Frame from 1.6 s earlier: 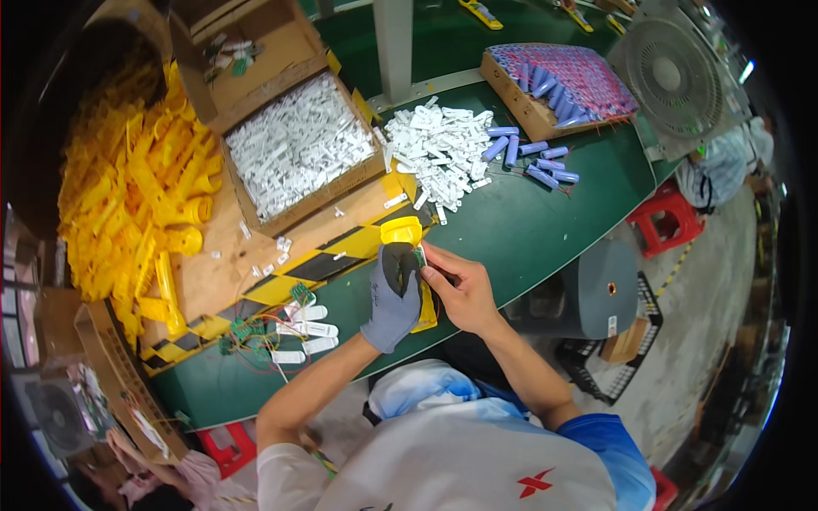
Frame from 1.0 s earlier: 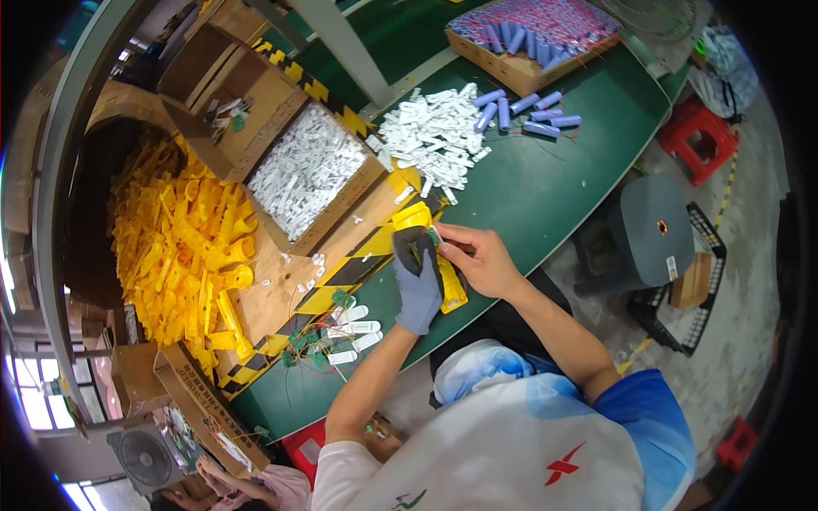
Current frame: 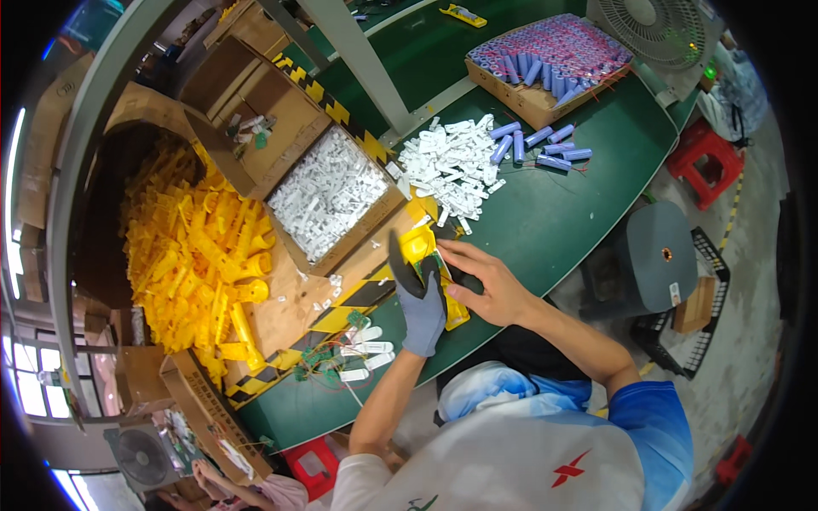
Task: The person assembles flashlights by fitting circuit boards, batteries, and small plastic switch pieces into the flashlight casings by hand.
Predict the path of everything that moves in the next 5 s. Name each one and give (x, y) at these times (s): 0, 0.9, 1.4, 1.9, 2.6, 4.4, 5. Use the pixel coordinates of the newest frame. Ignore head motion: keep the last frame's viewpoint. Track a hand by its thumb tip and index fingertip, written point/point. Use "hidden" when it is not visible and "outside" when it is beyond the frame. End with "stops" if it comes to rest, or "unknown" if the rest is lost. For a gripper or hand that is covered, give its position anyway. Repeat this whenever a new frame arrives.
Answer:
yellow flashlight casing: (435, 277) (410, 311) (419, 313) (425, 312) (434, 327) (474, 316) (473, 313)
green circuit board with wires: (431, 262) (400, 301) (411, 301) (417, 304) (434, 312) (477, 297) (477, 297)
left hand: (437, 264)/(412, 243) (392, 318)/(383, 277) (400, 317)/(386, 274) (415, 318)/(395, 281) (416, 309)/(430, 290) (469, 300)/(461, 290) (471, 300)/(466, 292)
right hand: (453, 290)/(440, 247) (455, 322)/(453, 304) (462, 319)/(460, 310) (460, 313)/(467, 311) (455, 274)/(454, 259) (484, 303)/(476, 281) (484, 306)/(474, 283)

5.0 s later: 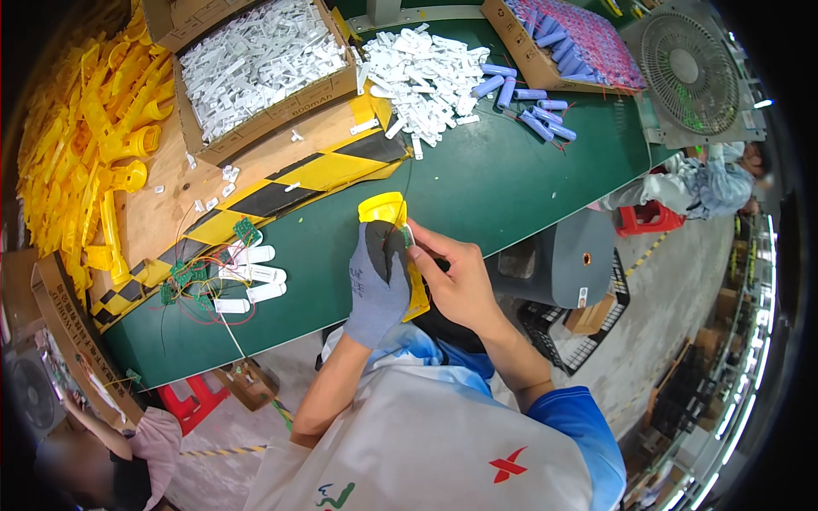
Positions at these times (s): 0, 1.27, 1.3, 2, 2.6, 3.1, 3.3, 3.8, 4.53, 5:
yellow flashlight casing: (396, 255) (403, 258) (402, 259) (363, 212) (367, 248) (412, 220) (414, 220) (407, 224) (397, 212) (398, 209)
green circuit board with wires: (406, 238) (409, 248) (410, 249) (358, 196) (350, 237) hidden hidden hidden hidden hidden
left hand: (398, 239)/(393, 227) (404, 253)/(399, 241) (404, 251)/(399, 240) (348, 211)/(312, 160) (364, 259)/(312, 207) (418, 247)/(420, 204) (412, 239)/(417, 208) (387, 238)/(388, 223) (378, 233)/(376, 218) (385, 230)/(384, 210)
right hand: (413, 251)/(408, 219) (425, 267)/(424, 237) (425, 265)/(424, 236) (388, 274)/(397, 211) (419, 286)/(418, 239) (435, 249)/(440, 214) (436, 246)/(440, 206) (439, 246)/(441, 198) (456, 198)/(422, 192) (460, 181)/(448, 163)

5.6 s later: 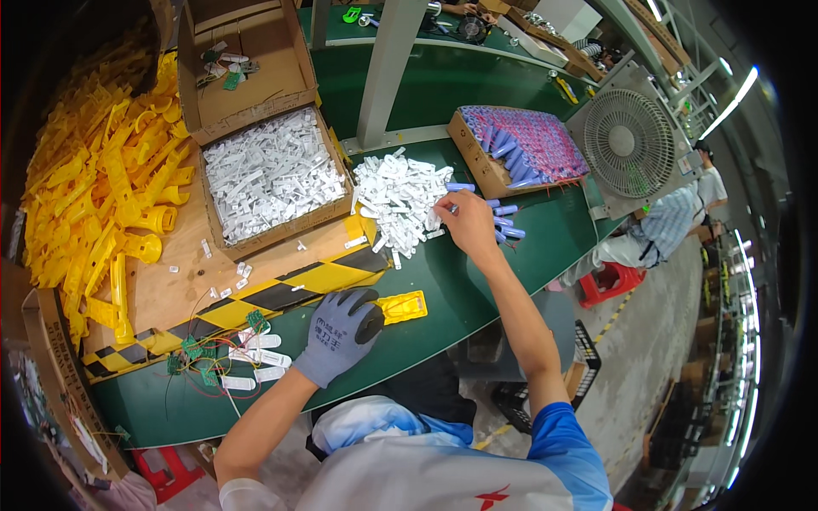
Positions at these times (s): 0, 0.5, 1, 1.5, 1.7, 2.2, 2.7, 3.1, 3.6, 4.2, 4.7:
small white plastic switch piece: (438, 211) (428, 293) (419, 300) (419, 302) (423, 310) (419, 302) stops
purple battery: (464, 204) (464, 204) (464, 204) (464, 204) (464, 204) (464, 204) (464, 204) (464, 204) (457, 202) (473, 197) (498, 214)
right hand: (441, 211)/(444, 207) (431, 294)/(436, 285) (425, 299)/(426, 291) (429, 308)/(429, 293) (428, 318)/(424, 301) (433, 304)/(435, 297) (429, 313)/(428, 303) (423, 311)/(426, 300) (466, 204)/(479, 186) (469, 203)/(472, 191) (495, 216)/(497, 212)

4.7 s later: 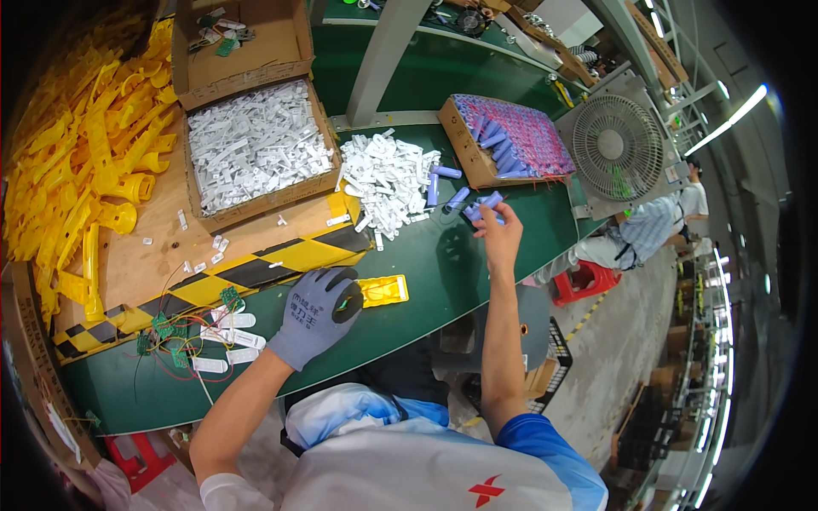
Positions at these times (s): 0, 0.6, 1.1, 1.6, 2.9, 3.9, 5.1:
yellow flashlight casing: (364, 293) (355, 291) (346, 294) (348, 301) (355, 306) (393, 61) (418, 63)
purple battery: (486, 206) (377, 301) (363, 296) (370, 299) (377, 305) (391, 58) hidden
left hand: (356, 307)/(353, 287) (347, 305)/(347, 293) (339, 305)/(340, 291) (342, 311)/(347, 295) (341, 317)/(343, 290) (326, 324)/(328, 303) (341, 296)/(352, 280)
right hand: (483, 207)/(484, 204) (373, 315)/(372, 295) (371, 308)/(370, 293) (381, 310)/(377, 295) (379, 323)/(378, 298) (384, 62)/(397, 60) outside

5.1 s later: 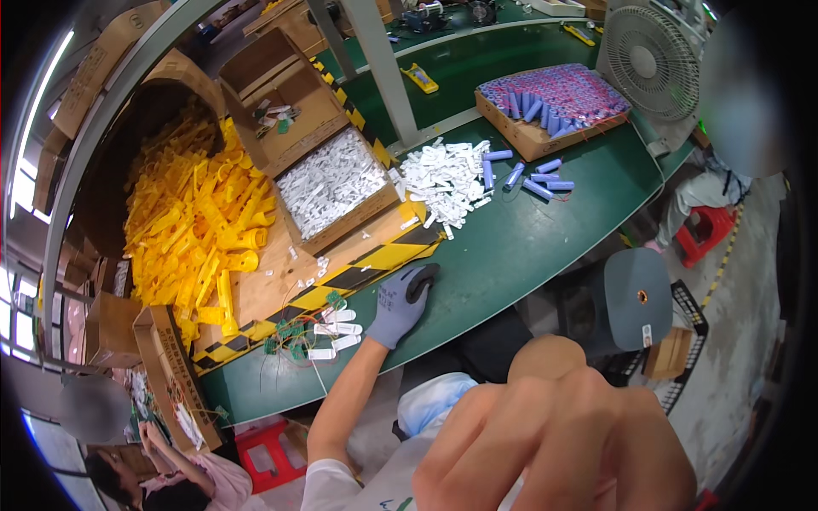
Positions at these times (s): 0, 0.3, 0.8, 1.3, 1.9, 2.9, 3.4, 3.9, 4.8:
yellow flashlight casing: (226, 303) (226, 303) (231, 285) (323, 297) (426, 285) stops
purple battery: (514, 176) (514, 176) (514, 176) (514, 176) (508, 173) (510, 224) stops
green circuit board with wires and white LED panel: hidden hidden hidden hidden hidden (340, 297) (340, 297) (355, 292) (367, 226)
left hand: (428, 284)/(435, 268) (361, 292)/(358, 280) (243, 297)/(218, 292) (328, 309)/(306, 282) (443, 324)/(444, 295) (346, 358)/(333, 338) (344, 356)/(331, 340) (340, 351)/(330, 339) (338, 305)/(324, 289)

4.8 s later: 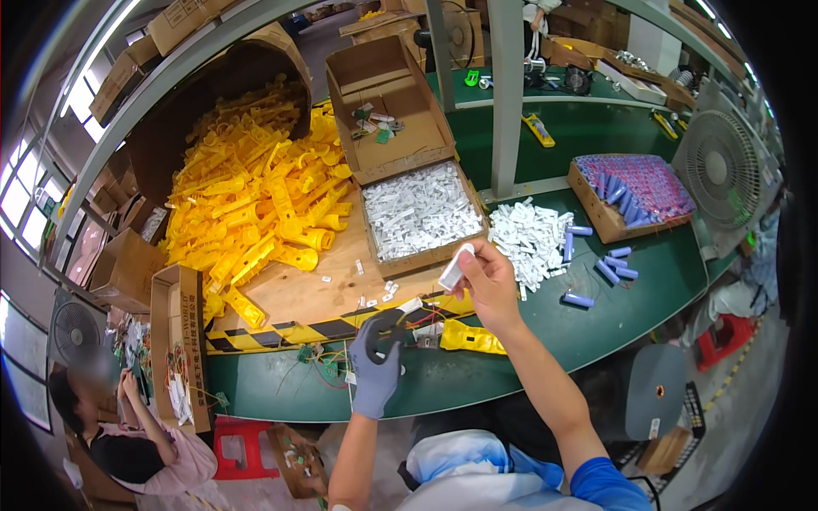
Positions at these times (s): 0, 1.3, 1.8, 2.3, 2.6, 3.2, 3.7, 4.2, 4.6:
yellow flashlight casing: (483, 340) (503, 335) (482, 344) (470, 343) (476, 288) (444, 220) (539, 305) (528, 285) (507, 266)
green circuit board with wires and white LED panel: (456, 268) (547, 333) (505, 336) (507, 354) (525, 337) (546, 338) (557, 315) (547, 327) (537, 309)
left hand: (399, 337)/(389, 317) (469, 359)/(490, 336) (454, 363)/(465, 349) (445, 345)/(433, 321) (499, 320)/(490, 300) (486, 236)/(476, 207) (533, 330)/(534, 300) (537, 325)/(535, 304) (529, 307)/(521, 292)
right hand: (454, 260)/(451, 259) (540, 340)/(544, 322) (507, 346)/(493, 324) (508, 350)/(493, 346) (526, 325)/(515, 324) (540, 350)/(552, 320) (562, 299)/(556, 321) (566, 298)/(547, 322) (548, 311)/(545, 304)

